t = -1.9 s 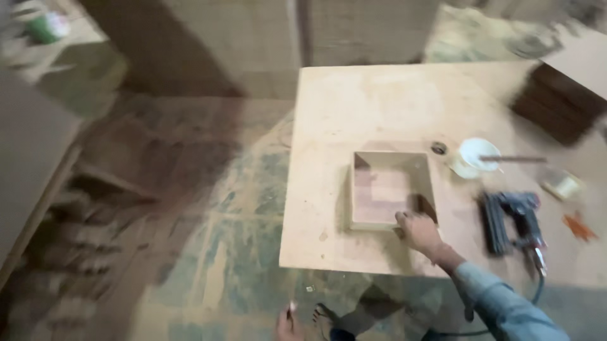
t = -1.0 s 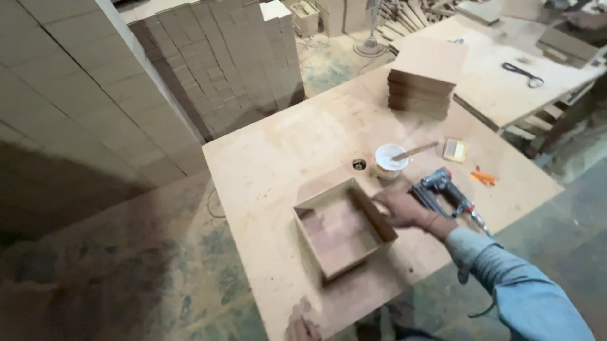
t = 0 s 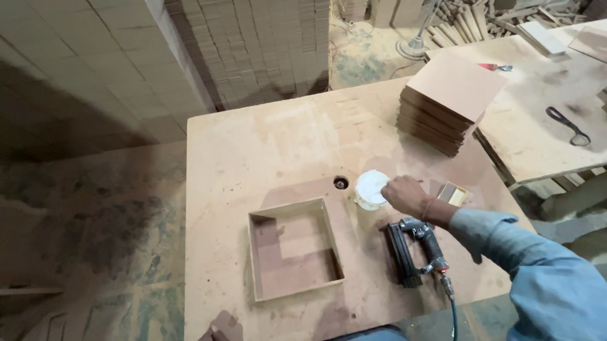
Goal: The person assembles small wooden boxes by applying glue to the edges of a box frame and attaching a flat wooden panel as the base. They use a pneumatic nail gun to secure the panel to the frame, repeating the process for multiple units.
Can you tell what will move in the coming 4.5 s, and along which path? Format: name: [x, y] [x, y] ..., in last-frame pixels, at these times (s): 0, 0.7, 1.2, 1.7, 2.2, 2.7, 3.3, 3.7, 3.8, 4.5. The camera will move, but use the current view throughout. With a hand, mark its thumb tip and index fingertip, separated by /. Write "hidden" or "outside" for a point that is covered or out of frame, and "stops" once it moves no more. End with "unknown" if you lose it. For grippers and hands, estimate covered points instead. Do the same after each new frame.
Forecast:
square wooden box frame: [294, 248] [294, 248] [294, 248] [294, 248] [294, 248] [294, 248] [287, 252] [270, 265] [269, 265] [269, 273]
wooden glue spreader stick: [387, 191] [413, 215] [393, 212] [388, 272] [320, 326] [334, 308] [371, 300] [339, 265] [337, 264] [308, 334]
left hand: [219, 312]/[217, 305] [214, 315]/[212, 312] [216, 318]/[214, 317] [226, 332]/[219, 327] outside/[228, 335] [223, 340]/[220, 335] [245, 270]/[244, 256] [211, 257]/[198, 246] [207, 266]/[194, 258] [240, 290]/[226, 267]
right hand: [390, 195]/[392, 195] [425, 220]/[420, 222] [403, 222]/[399, 219] [394, 287]/[388, 276] [331, 335]/[332, 318] [328, 322]/[334, 306] [372, 314]/[372, 296] [340, 275]/[338, 258] [340, 272]/[337, 255] [327, 339]/[314, 322]

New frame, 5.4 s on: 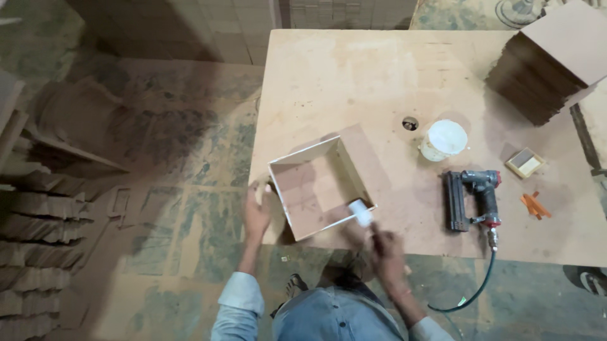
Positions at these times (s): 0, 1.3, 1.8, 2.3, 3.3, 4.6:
square wooden box frame: [322, 188] [322, 188] [322, 195] [355, 180] [370, 183] [367, 184]
wooden glue spreader stick: [371, 224] [355, 262] [462, 147] [487, 139] stops
flat square wooden panel: [572, 41] [572, 41] [572, 41] [591, 39] [375, 161] [361, 180]
left hand: [268, 187]/[258, 180] [279, 217]/[271, 204] [302, 235]/[305, 205] [366, 205]/[357, 182] [364, 216]/[328, 170] [338, 220]/[327, 203]
right hand: [373, 245]/[371, 227] [369, 278]/[354, 254] [470, 152]/[461, 148] [562, 51]/outside [434, 179]/[429, 171] [408, 218]/[412, 208]

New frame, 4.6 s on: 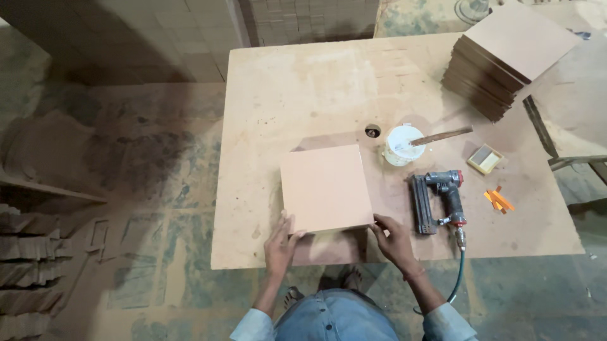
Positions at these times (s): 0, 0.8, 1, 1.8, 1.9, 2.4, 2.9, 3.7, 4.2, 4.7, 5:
square wooden box frame: [327, 193] [327, 195] [327, 194] [325, 198] [324, 198] [321, 198] [318, 196] [313, 199] [314, 197] [324, 193] [304, 208]
flat square wooden panel: [326, 189] [327, 190] [328, 189] [330, 190] [329, 190] [328, 190] [327, 189] [325, 191] [325, 190] [324, 188] [300, 205]
pneumatic nail gun: [437, 200] [437, 200] [438, 202] [402, 249] [400, 250] [398, 248] [364, 248] [321, 251] [357, 256] [436, 245] [431, 207]
left hand: [302, 232]/[289, 216] [303, 234]/[291, 218] [303, 234]/[291, 218] [305, 234]/[295, 217] [305, 233]/[295, 217] [303, 232]/[293, 216] [292, 232]/[291, 217] [278, 247]/[286, 219] [281, 245]/[287, 220] [365, 161]/[349, 141] [362, 198]/[358, 179]
right hand: [369, 223]/[373, 213] [423, 214]/[424, 199] [435, 203]/[456, 203] [396, 266]/[400, 250] [392, 265]/[397, 249] [389, 267]/[395, 249] [358, 271]/[365, 258] [315, 273]/[321, 258] [349, 278]/[354, 263] [433, 260]/[433, 246] [439, 224]/[430, 208]

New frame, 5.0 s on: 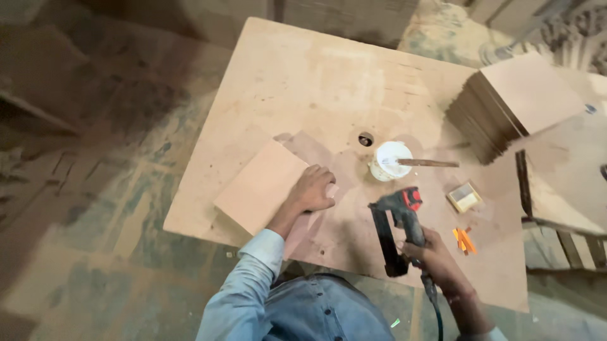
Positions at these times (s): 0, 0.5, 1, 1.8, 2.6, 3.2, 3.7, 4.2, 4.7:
square wooden box frame: [275, 194] [273, 197] [275, 199] [277, 202] [261, 196] [288, 186] stops
flat square wooden panel: [273, 190] [272, 192] [275, 195] [277, 196] [260, 192] [288, 180] stops
pneumatic nail gun: [398, 228] [366, 200] [361, 207] [340, 234] [351, 238] [390, 253] [374, 207] [373, 204] [354, 219]
left hand: [335, 200]/[337, 181] [331, 198]/[334, 186] [330, 203]/[327, 174] [289, 254]/[264, 233] [231, 249]/[224, 233] [286, 159]/[265, 128] [326, 208]/[328, 188] [326, 208]/[330, 189] [299, 228]/[294, 207]
right hand: [401, 246]/[397, 229] [373, 218]/[366, 201] [368, 227]/[361, 209] [351, 257]/[344, 233] [360, 262]/[359, 249] [391, 272]/[388, 252] [380, 227]/[375, 208] [377, 224]/[374, 205] [361, 240]/[354, 220]

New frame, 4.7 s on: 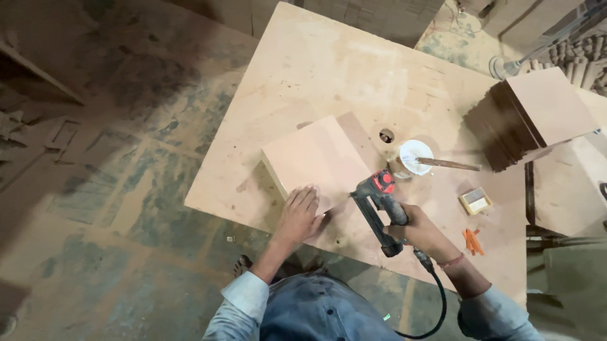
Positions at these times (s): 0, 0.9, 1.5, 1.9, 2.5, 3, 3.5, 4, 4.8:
pneumatic nail gun: [380, 210] [353, 228] [374, 226] [381, 243] [373, 246] [347, 241] [318, 233] [399, 232] [418, 235]
left hand: [321, 215]/[318, 194] [309, 226]/[307, 211] [291, 190]/[284, 162] [289, 210]/[286, 193] [286, 210]/[285, 195] [277, 208]/[281, 197] [268, 208]/[277, 196] [269, 205]/[273, 194] [301, 121]/[289, 119]
right hand: [387, 230]/[379, 211] [361, 251]/[352, 232] [375, 247]/[371, 235] [382, 266]/[380, 247] [371, 269]/[373, 257] [344, 264]/[350, 258] [310, 255]/[314, 243] [388, 245]/[390, 234] [357, 148]/[373, 139]

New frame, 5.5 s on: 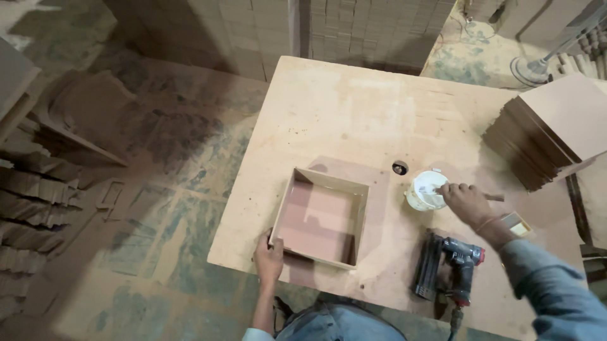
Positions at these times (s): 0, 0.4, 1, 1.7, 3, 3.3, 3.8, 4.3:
square wooden box frame: [321, 218] [321, 217] [302, 220] [305, 220] [333, 230] stops
wooden glue spreader stick: [468, 194] [456, 208] [380, 228] [342, 292] [361, 298] [374, 295] [371, 292] [369, 302]
flat square wooden panel: [321, 220] [321, 221] [301, 226] [303, 226] [327, 235] [324, 230] [322, 229] [327, 232]
left hand: [278, 240]/[273, 229] [278, 240]/[275, 229] [252, 212]/[248, 208] [250, 214]/[247, 215] [309, 263]/[304, 249] [313, 268]/[310, 263] [273, 249]/[279, 229] [331, 277]/[323, 267]
right hand: [450, 195]/[448, 185] [460, 211]/[457, 208] [381, 238]/[378, 222] [354, 303]/[339, 287] [353, 310]/[365, 292] [365, 299]/[380, 283] [362, 304]/[373, 285] [361, 313]/[374, 299]

